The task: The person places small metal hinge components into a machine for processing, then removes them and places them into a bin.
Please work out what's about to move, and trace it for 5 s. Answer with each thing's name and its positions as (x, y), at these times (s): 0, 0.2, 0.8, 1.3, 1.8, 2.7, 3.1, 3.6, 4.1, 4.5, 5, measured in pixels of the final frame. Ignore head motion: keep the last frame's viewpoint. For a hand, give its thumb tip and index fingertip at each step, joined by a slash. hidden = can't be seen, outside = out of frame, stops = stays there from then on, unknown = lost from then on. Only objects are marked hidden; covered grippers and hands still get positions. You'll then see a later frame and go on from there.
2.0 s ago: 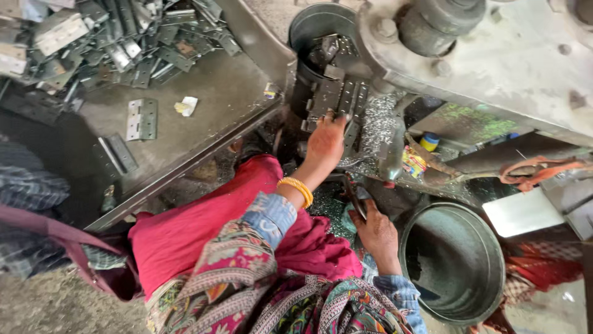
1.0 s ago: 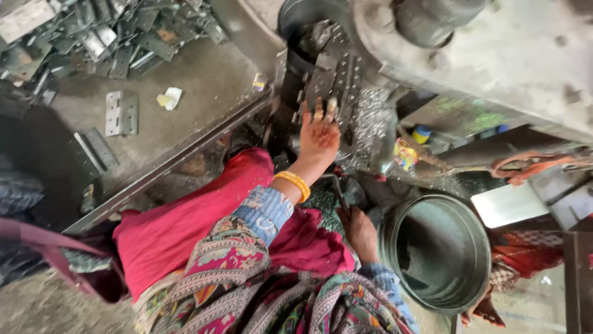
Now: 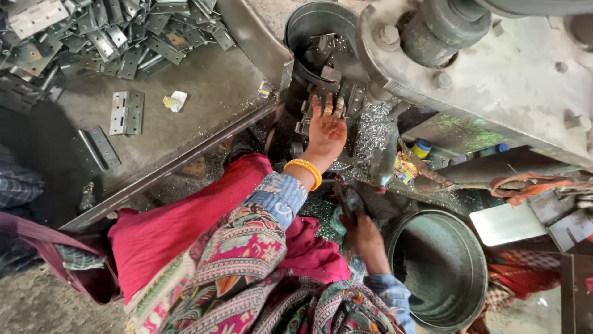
steel butt hinge: (346, 99) (351, 100) (351, 127) (342, 144) (344, 123) (345, 96) (352, 103) stops
shiny steel butt hinge: (127, 112) (127, 112) (127, 112) (127, 112) (127, 112) (127, 112) (127, 112) (164, 128) (163, 146) (167, 137) (345, 141)
bent metal machine lever: (345, 202) (340, 208) (353, 197) (353, 198) (346, 205) (342, 203) (347, 203) (351, 208) (352, 209) (358, 206) (357, 201)
left hand: (321, 106)/(319, 94) (335, 116)/(337, 103) (369, 146)/(375, 135) (335, 154)/(340, 135) (317, 124)/(321, 110) (321, 104)/(319, 91) (279, 106)/(283, 90) (168, 130)/(151, 119) (169, 131)/(150, 113) (169, 123)/(165, 122) (349, 163)/(347, 141)
right hand: (341, 222)/(349, 226) (334, 221)/(343, 224) (350, 208)/(366, 200) (346, 212)/(364, 201) (343, 222)/(351, 229) (340, 220)/(350, 224) (352, 222)/(366, 217) (365, 201)/(369, 198) stops

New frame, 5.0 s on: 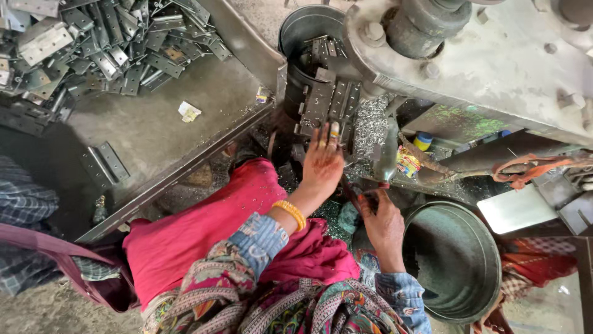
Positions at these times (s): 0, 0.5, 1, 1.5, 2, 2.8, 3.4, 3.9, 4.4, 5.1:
shiny steel butt hinge: (337, 135) (336, 124) (339, 110) (339, 102) (348, 98) (336, 129) (335, 130) (332, 123) (335, 108) (336, 104)
bent metal machine lever: (354, 195) (346, 204) (349, 203) (343, 203) (344, 209) (353, 196) (340, 207) (338, 206) (343, 200) (339, 209)
left hand: (344, 158)/(340, 136) (316, 123)/(319, 107) (316, 115)/(319, 102) (314, 112)/(316, 96) (317, 112)/(320, 96) (337, 147)/(333, 147) (330, 138)/(328, 122) (311, 124)/(309, 106) (310, 111)/(316, 98) (317, 113)/(311, 94)
right hand: (361, 198)/(371, 192) (350, 220)/(356, 222) (347, 219)/(355, 224) (341, 218)/(352, 221) (339, 222)/(348, 226) (363, 191)/(372, 189) (340, 221)/(349, 220) (337, 221)/(342, 227) (343, 223)/(356, 227) (334, 221)/(345, 228)

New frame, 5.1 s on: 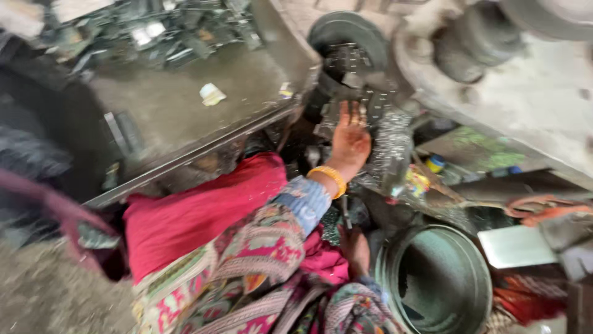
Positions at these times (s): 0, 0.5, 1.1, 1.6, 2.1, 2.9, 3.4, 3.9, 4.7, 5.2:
shiny steel butt hinge: (372, 109) (365, 115) (365, 115) (365, 115) (383, 100) hidden hidden hidden hidden hidden
dark steel butt hinge: (121, 135) (117, 130) (195, 114) (335, 121) (367, 133) (364, 124) (372, 112) (372, 106) (365, 136) (362, 132)
bent metal machine lever: (346, 213) (374, 221) (367, 214) (358, 204) (350, 215) (344, 213) (347, 216) (348, 214) (368, 208) (345, 214)
left hand: (349, 115)/(347, 95) (124, 132)/(105, 123) (199, 125)/(185, 107) (315, 128)/(310, 127) (342, 124)/(355, 112) (336, 121)/(348, 112) (335, 115)/(335, 100) (351, 127)/(355, 113) (353, 148)/(351, 139) (352, 145)/(354, 128)
right hand: (339, 225)/(347, 233) (385, 213)/(392, 215) (377, 210)/(384, 211) (370, 205)/(382, 203) (351, 223)/(364, 223) (342, 225)/(350, 234) (340, 229)/(347, 234) (344, 229)/(353, 232) (383, 201)/(395, 196) (343, 229)/(349, 232)

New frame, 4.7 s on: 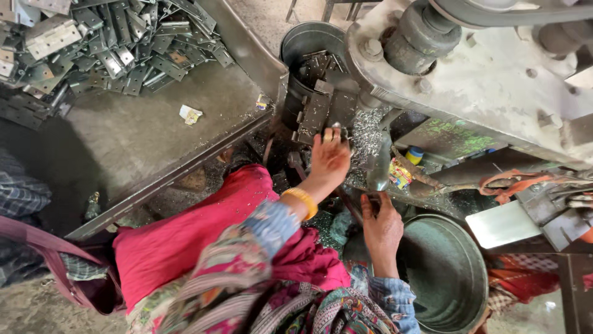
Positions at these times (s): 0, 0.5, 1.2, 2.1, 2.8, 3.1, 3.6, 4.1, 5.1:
dark steel butt hinge: (339, 135) (335, 132) (340, 125) (336, 107) (345, 110) stops
bunch of steel hinges: hidden hidden hidden hidden (110, 44) (115, 42) (116, 93) (129, 128) (153, 127)
bent metal machine lever: (352, 204) (335, 214) (340, 213) (335, 210) (355, 202) (364, 203) (363, 195) (360, 192) (354, 193)
left hand: (332, 149)/(330, 140) (330, 146)/(330, 129) (315, 126)/(318, 111) (310, 118)/(308, 106) (146, 67)/(133, 42) (139, 64)/(133, 40) (143, 122)/(143, 105) (148, 127)/(136, 111) (186, 100)/(176, 78)
right hand: (365, 195)/(376, 189) (335, 229)/(342, 231) (341, 231)/(349, 237) (334, 230)/(345, 229) (370, 198)/(382, 195) (382, 193)/(387, 186) (374, 184)/(386, 183) (372, 180)/(386, 183) (368, 184)/(381, 185)

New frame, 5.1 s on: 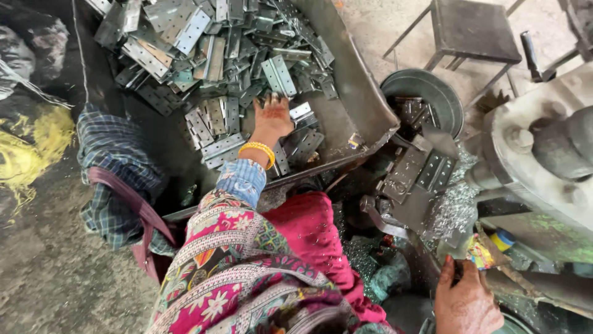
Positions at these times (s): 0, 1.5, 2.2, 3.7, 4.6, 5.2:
steel butt hinge: hidden (422, 203) (428, 206) (431, 174) (427, 216) (422, 198)
bent metal machine lever: (429, 263) (416, 273) (409, 274) (390, 270) (420, 271) (414, 264)
left hand: (289, 117)/(288, 96) (413, 218)/(412, 209) (416, 225)/(421, 204) (403, 171)/(414, 159) (419, 226)/(431, 221) (413, 207)/(415, 194)
right hand: (450, 259)/(463, 265) (409, 287)/(424, 279) (402, 287)/(413, 290) (387, 286)/(390, 292) (420, 276)/(437, 275) (405, 280)/(423, 273)

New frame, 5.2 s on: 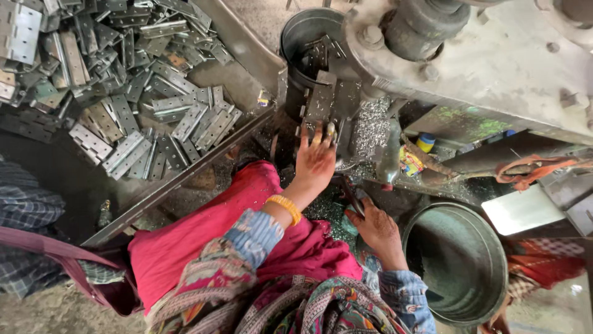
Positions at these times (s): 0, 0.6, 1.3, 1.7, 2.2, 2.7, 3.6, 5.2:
steel butt hinge: (337, 136) (344, 126) (342, 111) (339, 105) (345, 107) (345, 107) (345, 107) hidden
steel butt hinge: (216, 126) (216, 126) (216, 126) (216, 126) (216, 126) (215, 123) (337, 139) (343, 110)
bent metal machine lever: (353, 198) (349, 212) (350, 208) (348, 205) (356, 213) (358, 207) (359, 202) (345, 212)
left hand: (333, 148)/(332, 136) (319, 125)/(321, 107) (321, 122)/(316, 104) (316, 117)/(310, 100) (284, 131)/(287, 122) (218, 130)/(213, 111) (342, 166)/(342, 154) (320, 118)/(318, 103)
right hand: (349, 215)/(364, 202) (347, 226)/(353, 229) (350, 228)/(358, 231) (349, 225)/(359, 230) (368, 220)/(381, 214) (371, 197)/(380, 196) (365, 197)/(375, 191) (344, 229)/(354, 236)

